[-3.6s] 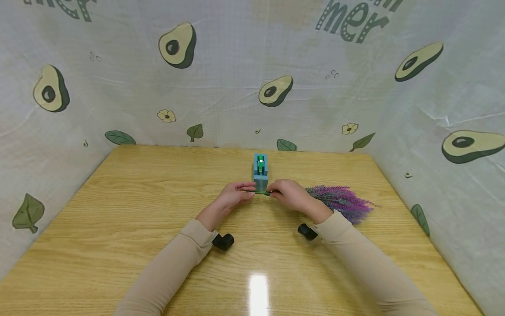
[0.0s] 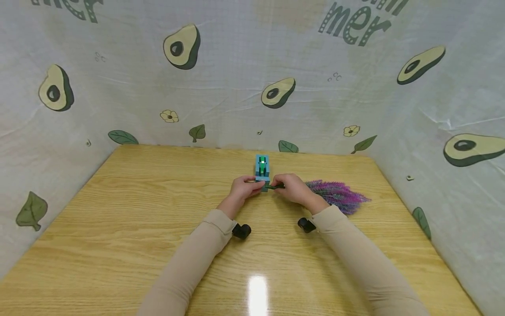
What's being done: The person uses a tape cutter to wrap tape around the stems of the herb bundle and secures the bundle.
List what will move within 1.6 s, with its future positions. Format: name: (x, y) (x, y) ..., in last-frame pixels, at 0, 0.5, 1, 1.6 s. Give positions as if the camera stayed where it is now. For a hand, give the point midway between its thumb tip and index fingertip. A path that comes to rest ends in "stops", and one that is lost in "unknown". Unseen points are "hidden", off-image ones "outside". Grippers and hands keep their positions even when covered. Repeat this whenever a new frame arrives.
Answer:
left hand: (262, 181) (260, 182) (262, 193) (260, 203)
right hand: (274, 191) (273, 192) (274, 199) (276, 204)

